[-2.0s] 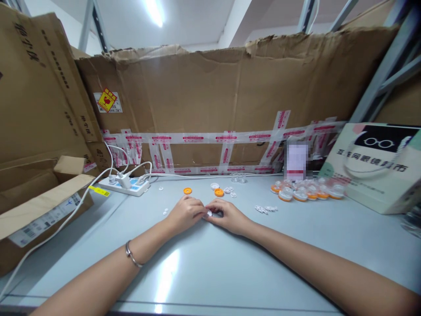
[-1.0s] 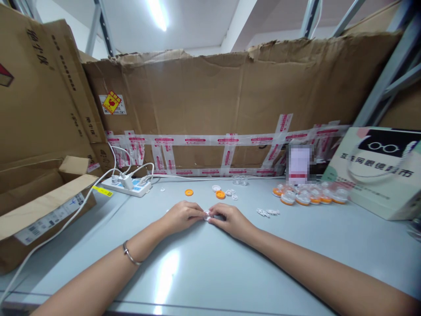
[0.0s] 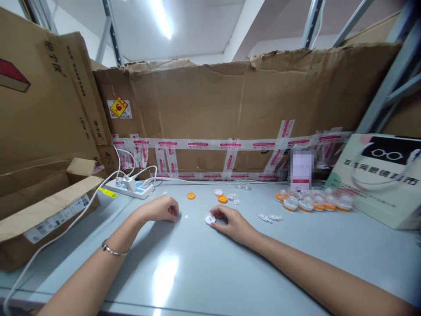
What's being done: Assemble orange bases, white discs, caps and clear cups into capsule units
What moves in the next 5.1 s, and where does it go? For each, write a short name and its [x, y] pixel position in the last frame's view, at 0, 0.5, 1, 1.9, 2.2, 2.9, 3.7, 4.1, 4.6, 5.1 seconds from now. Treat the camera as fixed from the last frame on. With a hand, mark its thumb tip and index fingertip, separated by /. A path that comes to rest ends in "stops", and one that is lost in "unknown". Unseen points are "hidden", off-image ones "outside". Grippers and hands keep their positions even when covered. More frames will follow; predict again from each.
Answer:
left hand: [175, 219]/[178, 217] [186, 215]/[191, 219] [206, 217]/[208, 218] [187, 217]/[188, 218] [196, 215]/[200, 217] [212, 225]/[212, 218] [211, 223]/[213, 214] [214, 220]/[213, 209] [215, 201]/[218, 201] [218, 196]/[216, 197]
right hand: [213, 223]/[211, 217] [212, 224]/[208, 216] [212, 223]/[209, 217] [218, 204]/[217, 198] [216, 205]/[214, 204] [215, 218]/[211, 221] [215, 219]/[212, 211] [213, 219]/[211, 205] [212, 226]/[209, 214] [212, 224]/[208, 214]

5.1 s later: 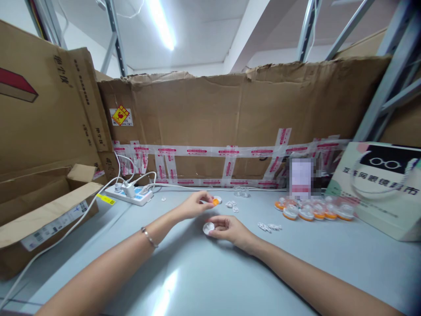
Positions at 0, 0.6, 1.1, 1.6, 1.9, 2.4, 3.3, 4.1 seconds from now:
orange base: [215, 202] [199, 216] [202, 219] [205, 222] [205, 225] [204, 225] [203, 226] [201, 229]
left hand: [214, 205]/[213, 205] [199, 221]/[204, 210] [201, 222]/[205, 213] [204, 228]/[208, 216] [204, 230]/[208, 220] [203, 232]/[209, 222] [203, 232]/[206, 223] [204, 235]/[210, 227]
right hand: [208, 234]/[204, 223] [207, 227]/[204, 214] [206, 228]/[201, 217] [206, 230]/[201, 218] [207, 235]/[205, 213] [205, 234]/[206, 219] [202, 235]/[200, 222] [204, 229]/[202, 225]

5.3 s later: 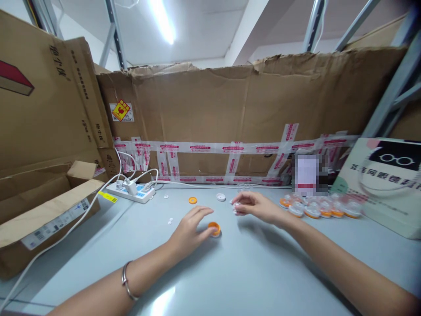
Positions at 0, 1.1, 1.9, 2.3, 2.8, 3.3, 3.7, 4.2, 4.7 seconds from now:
white perforated basket frame: [236, 205] [212, 214] [215, 220] stops
small white perforated cap: hidden [240, 208] [230, 213] [233, 213] [215, 218] [214, 216] [213, 218] hidden hidden
left hand: [215, 230]/[216, 214] [208, 219]/[210, 218] [211, 223]/[214, 223] [211, 225]/[214, 223] [212, 225]/[215, 217] [211, 224]/[212, 216] [209, 221]/[211, 220] [210, 224]/[212, 224] [209, 222]/[210, 224]
right hand: [235, 209]/[235, 207] [241, 211]/[238, 212] [233, 218]/[229, 221] [230, 216]/[226, 219] [217, 221]/[214, 221] [218, 221]/[214, 218] [218, 225]/[211, 223] [219, 227]/[212, 228] [228, 203]/[224, 205]

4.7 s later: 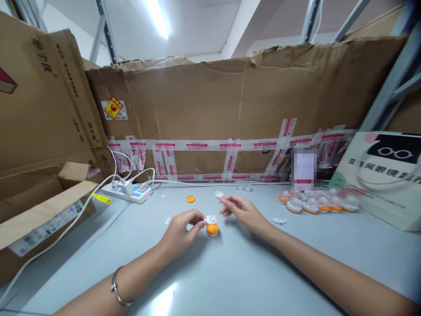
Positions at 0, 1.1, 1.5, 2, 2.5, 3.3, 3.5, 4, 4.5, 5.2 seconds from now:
small white perforated cap: hidden [229, 208] [229, 207] [233, 196] [228, 199] [212, 212] [212, 214] [211, 215] [209, 216] hidden
right hand: [224, 203]/[221, 204] [235, 210]/[233, 205] [229, 212]/[224, 207] [231, 194]/[230, 196] [229, 197]/[230, 197] [213, 214]/[216, 210] [212, 216]/[214, 213] [212, 217]/[213, 213] [211, 221]/[208, 217] [216, 227]/[205, 223]

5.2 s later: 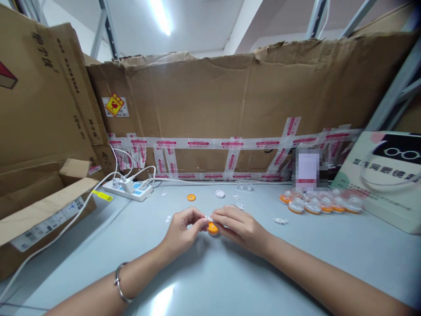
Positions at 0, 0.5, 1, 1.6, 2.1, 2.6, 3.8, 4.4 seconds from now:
orange base: [213, 228] [212, 227] [212, 227] [211, 228] [206, 217] [204, 216] [206, 220] [207, 220]
white perforated basket frame: [209, 219] [215, 215] hidden hidden [206, 209] [205, 208] [207, 214] [208, 214]
clear plastic cup: [249, 187] [249, 187] [249, 187] [249, 187] [248, 186] [246, 186] [207, 211] [208, 212]
left hand: [208, 219]/[206, 224] [213, 231]/[210, 219] [215, 234]/[213, 227] [214, 234]/[211, 228] [212, 225]/[208, 215] [209, 223]/[210, 211] [212, 226]/[206, 214] [212, 226]/[207, 216]
right hand: [219, 226]/[207, 222] [217, 215]/[211, 213] [214, 223]/[205, 225] [214, 224]/[208, 227] [235, 185]/[235, 184] [244, 185]/[246, 182] [209, 211]/[207, 207] [207, 213]/[208, 212]

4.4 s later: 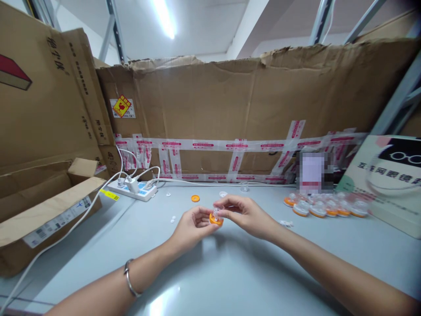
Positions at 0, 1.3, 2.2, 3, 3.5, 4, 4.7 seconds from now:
right hand: [216, 213]/[216, 212] [216, 213]/[222, 210] [217, 215]/[220, 210] [218, 217]/[219, 200] [219, 215]/[223, 195] [218, 217]/[219, 197] [216, 219]/[214, 212]

